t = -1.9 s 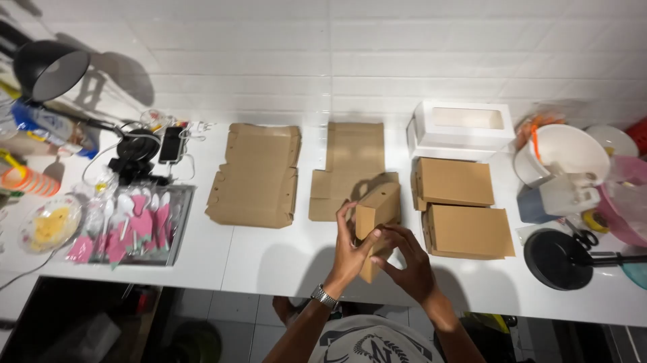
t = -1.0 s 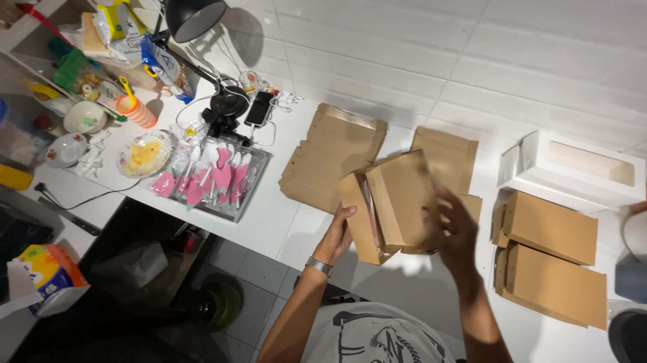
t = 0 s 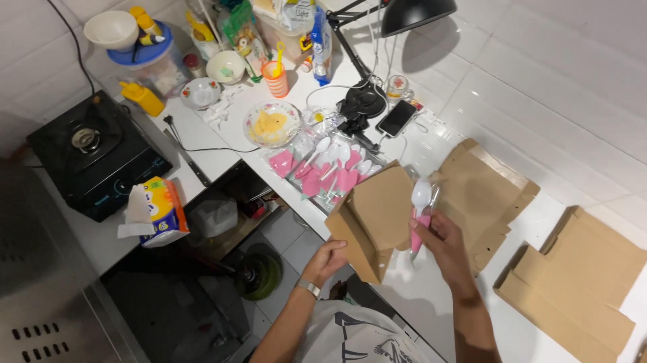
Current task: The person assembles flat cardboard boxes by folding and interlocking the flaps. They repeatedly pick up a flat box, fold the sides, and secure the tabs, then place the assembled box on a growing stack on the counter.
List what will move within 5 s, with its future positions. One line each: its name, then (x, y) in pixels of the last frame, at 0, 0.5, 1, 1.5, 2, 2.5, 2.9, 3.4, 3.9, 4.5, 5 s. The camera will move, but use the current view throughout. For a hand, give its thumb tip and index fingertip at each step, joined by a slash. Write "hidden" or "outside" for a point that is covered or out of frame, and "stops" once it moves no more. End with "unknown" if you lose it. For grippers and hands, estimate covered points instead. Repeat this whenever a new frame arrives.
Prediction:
brown cardboard box: (374, 220) (289, 221) (372, 202) (501, 258) (564, 271) (560, 293) (531, 238) (585, 234) (513, 227) (498, 234) (518, 237)
wrapped spoon packet with pink napkin: (421, 217) (356, 169) hidden hidden hidden hidden hidden hidden hidden hidden hidden
left hand: (347, 245)/(351, 231) (261, 258)/(268, 237) (340, 239)/(346, 221) (520, 240)/(522, 237) (574, 272)/(574, 270) (564, 235)/(538, 242) (538, 232)/(525, 230) (559, 252)/(577, 256) (550, 246)/(559, 239) (529, 254)/(536, 248) (571, 275)/(551, 275)
right hand: (414, 224)/(418, 220) (343, 169)/(367, 157) (416, 208)/(435, 200) (532, 264)/(536, 252) (589, 286)/(596, 281) (629, 319)/(620, 313) outside/(605, 312) (585, 273)/(603, 252) (577, 263)/(583, 250) (572, 260)/(571, 260) (580, 265)/(598, 258)

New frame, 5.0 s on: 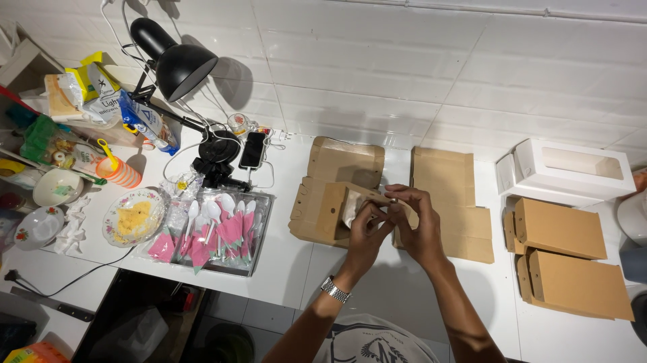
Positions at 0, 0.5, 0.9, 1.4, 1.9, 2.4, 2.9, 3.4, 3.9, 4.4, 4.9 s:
brown cardboard box: (349, 210) (380, 219) (373, 234) (367, 206) (345, 226) (341, 228) (333, 217) (344, 213) (351, 222) (351, 210) (380, 234)
left hand: (396, 217)/(388, 224) (372, 207)/(335, 176) (325, 180)/(328, 193) (346, 210)/(334, 226) (371, 206)/(377, 207) (375, 207)/(383, 210) (378, 206)/(388, 212) (381, 209)/(372, 189) (385, 216)/(381, 216) (326, 179)/(325, 185) (392, 214)/(385, 209)
right hand: (395, 206)/(397, 196) (427, 221)/(418, 208) (433, 210)/(427, 210) (408, 208)/(407, 204) (382, 225)/(379, 195) (388, 219)/(390, 208) (403, 208)/(402, 211) (390, 216)/(390, 213) (397, 211)/(391, 210) (404, 236)/(405, 198) (394, 211)/(394, 201)

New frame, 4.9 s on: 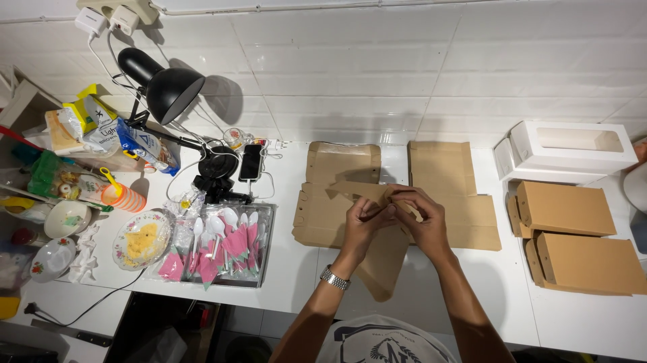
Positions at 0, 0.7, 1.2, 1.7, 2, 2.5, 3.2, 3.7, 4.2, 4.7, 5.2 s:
brown cardboard box: (380, 232) (374, 219) (368, 228) (369, 224) (360, 214) (368, 218) (387, 205) (360, 242) (324, 179) (336, 192) (333, 192)
left hand: (390, 211)/(383, 207) (354, 195)/(358, 196) (399, 228)/(383, 182) (399, 223)/(377, 183) (391, 218)/(372, 184) (384, 220)/(380, 223) (370, 212)/(363, 202) (330, 215)/(331, 207) (284, 183)/(288, 180) (293, 237)/(302, 226) (314, 230)/(315, 215)
right hand: (391, 208)/(390, 198) (384, 232)/(390, 197) (395, 220)/(399, 207) (393, 217)/(397, 215) (389, 221)/(391, 220) (391, 221)/(394, 222) (378, 263)/(377, 261) (421, 235)/(425, 220) (376, 195)/(377, 193) (358, 246)/(361, 239) (343, 224)/(351, 217)

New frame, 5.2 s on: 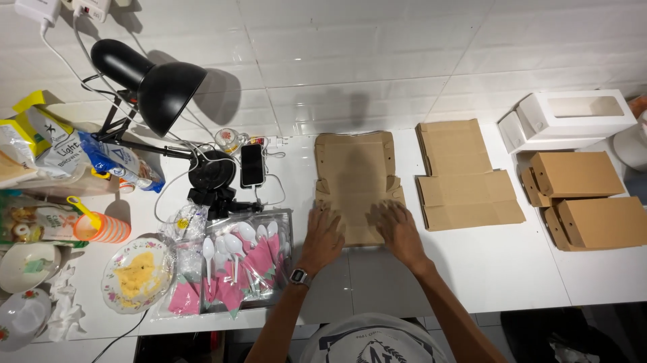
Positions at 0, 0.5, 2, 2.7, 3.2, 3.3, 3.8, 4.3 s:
brown cardboard box: (604, 222) (604, 222) (604, 222) (604, 222) (604, 222) (604, 222) (593, 225) (530, 244)
left hand: (344, 233)/(340, 216) (348, 200)/(339, 179) (342, 211)/(329, 191) (332, 215)/(323, 197) (418, 238)/(412, 214) (475, 247)/(477, 235) (620, 254)/(581, 221) (582, 243)/(537, 213)
right hand: (376, 222)/(380, 213) (359, 199)/(374, 177) (373, 207)/(387, 187) (373, 226)/(383, 204) (530, 226)/(520, 203) (601, 227)/(601, 215) outside/(646, 228) (572, 272)/(577, 270)

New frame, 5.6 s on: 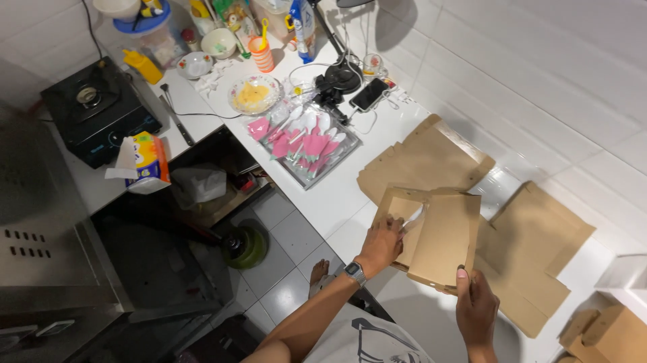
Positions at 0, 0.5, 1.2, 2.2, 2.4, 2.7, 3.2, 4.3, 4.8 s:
brown cardboard box: (427, 237) (388, 203) (379, 194) (404, 223) (403, 212) (410, 208) (415, 222) (399, 177) (394, 208)
wrapped spoon packet with pink napkin: (409, 221) (328, 146) (319, 140) hidden hidden hidden hidden hidden hidden
left hand: (398, 241)/(401, 221) (326, 153)/(331, 142) (315, 127)/(316, 120) (430, 217)/(439, 205) (431, 217)/(419, 219) (426, 206)/(408, 217) (437, 216)/(437, 209) (411, 181)/(415, 193) (423, 196)/(425, 200)
right hand: (463, 274)/(467, 294) (427, 232)/(424, 241) (408, 216)/(404, 219) (433, 215)/(437, 210) (433, 215)/(437, 209) (449, 224)/(449, 218) (450, 227)/(452, 222) (414, 196)/(433, 175) (416, 205)/(427, 193)

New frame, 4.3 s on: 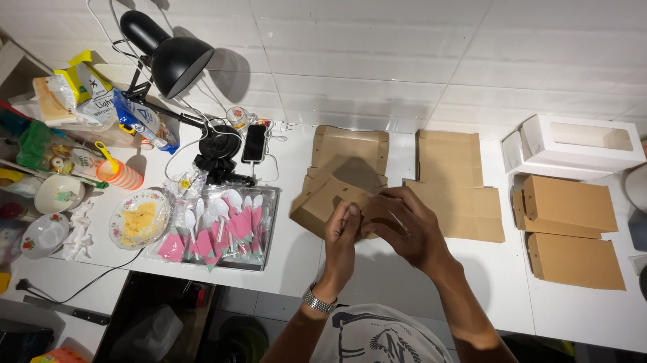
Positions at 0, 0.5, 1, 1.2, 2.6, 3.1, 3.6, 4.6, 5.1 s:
brown cardboard box: (339, 207) (352, 233) (353, 232) (356, 230) (377, 241) (365, 223) (369, 216) (346, 237) (384, 219)
left hand: (354, 210)/(365, 216) (372, 213)/(374, 214) (385, 220)/(386, 222) (382, 215)/(386, 220) (352, 198)/(354, 198) (301, 193)/(294, 191) (325, 225)/(326, 233) (390, 225)/(394, 226) (405, 225)/(397, 212)
right hand: (369, 225)/(371, 199) (375, 229)/(375, 212) (389, 228)/(388, 222) (385, 222)/(385, 220) (433, 216)/(431, 205) (420, 220)/(416, 212) (411, 218)/(415, 205) (400, 230)/(399, 232) (436, 258)/(440, 225)

